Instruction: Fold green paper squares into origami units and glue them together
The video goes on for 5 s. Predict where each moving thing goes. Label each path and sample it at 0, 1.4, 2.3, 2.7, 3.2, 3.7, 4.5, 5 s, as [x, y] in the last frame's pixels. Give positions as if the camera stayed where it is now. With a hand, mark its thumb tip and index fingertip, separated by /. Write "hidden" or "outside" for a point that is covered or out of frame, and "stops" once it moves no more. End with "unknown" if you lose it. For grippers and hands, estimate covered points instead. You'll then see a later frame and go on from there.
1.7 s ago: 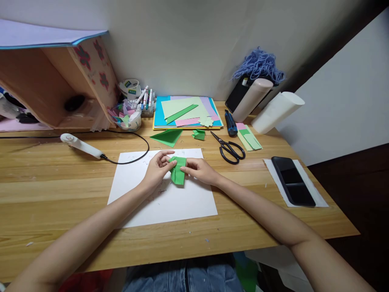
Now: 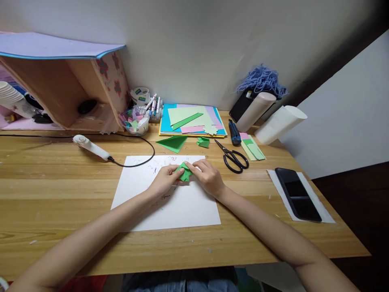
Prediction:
folded green origami unit: [185, 171] [183, 172] [185, 172] [185, 175] [186, 179] [183, 176] [184, 178] [185, 181]
left hand: [188, 169]/[189, 172] [188, 170]/[185, 176] [186, 171]/[188, 175] [188, 172]/[189, 175] [188, 175]/[190, 182] [186, 172]/[186, 178] [188, 175]/[185, 180] [189, 178]/[185, 183]
right hand: [193, 169]/[184, 163] [190, 172]/[182, 161] [190, 169]/[190, 170] [189, 170]/[190, 171] [190, 170]/[192, 176] [187, 177]/[193, 179] [188, 178]/[190, 185] [189, 177]/[197, 187]

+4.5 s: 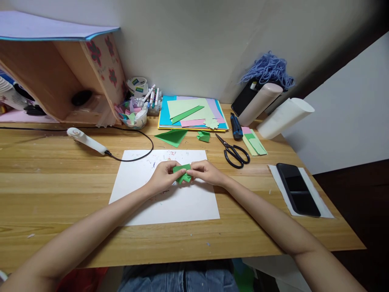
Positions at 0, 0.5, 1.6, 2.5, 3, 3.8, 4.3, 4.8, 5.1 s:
folded green origami unit: [183, 173] [184, 176] [186, 162] [192, 138] hidden hidden hidden [192, 133] [192, 133]
creased green paper square: [173, 137] [173, 137] [173, 137] [173, 137] [173, 137] [169, 135] [163, 129] [182, 166] [179, 163]
left hand: [187, 170]/[184, 175] [188, 173]/[184, 178] [176, 154]/[180, 152] [175, 157]/[172, 151] [169, 156]/[171, 153] [171, 160]/[174, 157] [170, 156]/[174, 154] [179, 160]/[181, 156] [177, 157]/[179, 154]
right hand: [187, 173]/[190, 180] [188, 172]/[196, 182] [196, 164]/[193, 165] [198, 139]/[200, 134] [176, 128]/[176, 130] [175, 126]/[174, 128] [179, 125]/[168, 121] [193, 157]/[191, 146] [195, 165]/[186, 164]

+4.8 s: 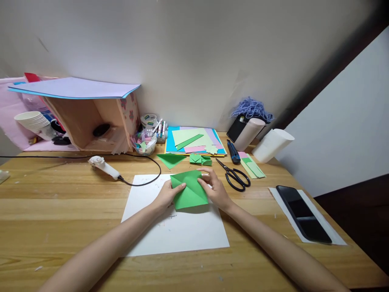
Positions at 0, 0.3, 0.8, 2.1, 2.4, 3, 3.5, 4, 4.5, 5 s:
creased green paper square: [189, 190] [186, 187] [189, 183] [191, 187] [191, 187] [191, 187] [191, 187] [189, 195] [188, 202] [189, 202]
left hand: [187, 184]/[188, 180] [185, 181]/[186, 178] [192, 186]/[192, 185] [190, 185]/[187, 188] [189, 183]/[186, 188] [189, 182]/[187, 188] [188, 182]/[185, 190] [191, 189]/[188, 191] [192, 194]/[181, 201] [191, 193]/[183, 201]
right hand: [200, 181]/[197, 170] [201, 188]/[193, 187] [196, 187]/[195, 188] [198, 183]/[201, 181] [199, 180]/[202, 182] [200, 179]/[205, 184] [200, 179]/[203, 184] [196, 185]/[198, 188] [193, 192]/[195, 192] [194, 190]/[195, 192]

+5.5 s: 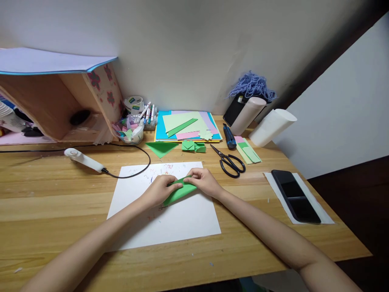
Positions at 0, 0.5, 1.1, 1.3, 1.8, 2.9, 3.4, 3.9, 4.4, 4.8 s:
creased green paper square: [181, 191] [181, 192] [181, 180] [181, 179] [178, 178] [177, 175] [176, 175] [181, 168] [188, 173] [178, 165]
left hand: [182, 184]/[172, 192] [182, 184]/[172, 192] [176, 177]/[175, 184] [175, 178]/[175, 181] [175, 173]/[174, 183] [169, 166]/[172, 172] [183, 179]/[180, 189] [173, 169]/[171, 181] [179, 176]/[175, 186] [168, 169]/[166, 180]
right hand: [184, 181]/[187, 182] [184, 180]/[187, 181] [188, 171]/[185, 177] [177, 187]/[177, 187] [179, 179]/[178, 185] [184, 176]/[186, 180] [183, 177]/[185, 181] [186, 172]/[189, 177] [181, 181]/[182, 180] [188, 174]/[190, 175]

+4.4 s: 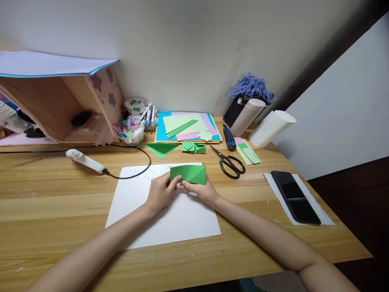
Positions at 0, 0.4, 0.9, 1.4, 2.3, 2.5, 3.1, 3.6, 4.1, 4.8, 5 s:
creased green paper square: [188, 174] [178, 166] [181, 172] [179, 170] [178, 166] [178, 171] [172, 175] [171, 172] [177, 174] [179, 176] [179, 177]
left hand: [179, 177]/[175, 187] [169, 170]/[166, 181] [178, 179]/[176, 180] [171, 168]/[177, 178] [165, 165]/[172, 171] [172, 169]/[175, 165] [171, 171]/[173, 168] [173, 170]/[173, 164] [177, 181]/[180, 182] [178, 176]/[178, 177] [178, 176]/[178, 177]
right hand: [182, 182]/[182, 181] [188, 174]/[190, 176] [188, 173]/[188, 176] [188, 172]/[187, 176] [190, 173]/[196, 174] [188, 178]/[188, 171] [188, 175]/[192, 174] [189, 181]/[181, 174] [187, 177]/[187, 180] [188, 172]/[189, 165] [188, 171]/[189, 169]

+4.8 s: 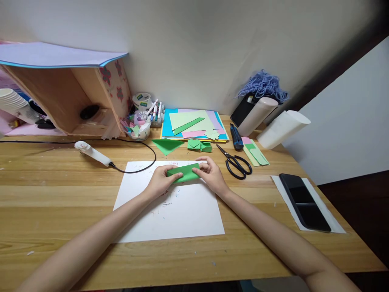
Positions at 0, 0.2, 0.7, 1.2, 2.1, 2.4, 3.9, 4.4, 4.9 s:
creased green paper square: [184, 173] [184, 174] [185, 181] [185, 182] [187, 173] [186, 172] [182, 174] [184, 173] [184, 169]
left hand: [184, 173]/[183, 174] [184, 173]/[183, 173] [185, 177]/[182, 182] [185, 175]/[178, 185] [179, 173]/[182, 175] [178, 171]/[181, 174] [179, 168]/[180, 173] [174, 164]/[178, 169] [187, 175]/[184, 187]
right hand: [194, 169]/[195, 162] [194, 169]/[195, 167] [192, 172]/[194, 174] [191, 173]/[194, 174] [182, 184]/[181, 182] [184, 179]/[183, 183] [193, 170]/[191, 182] [188, 178]/[191, 180] [187, 176]/[189, 181]

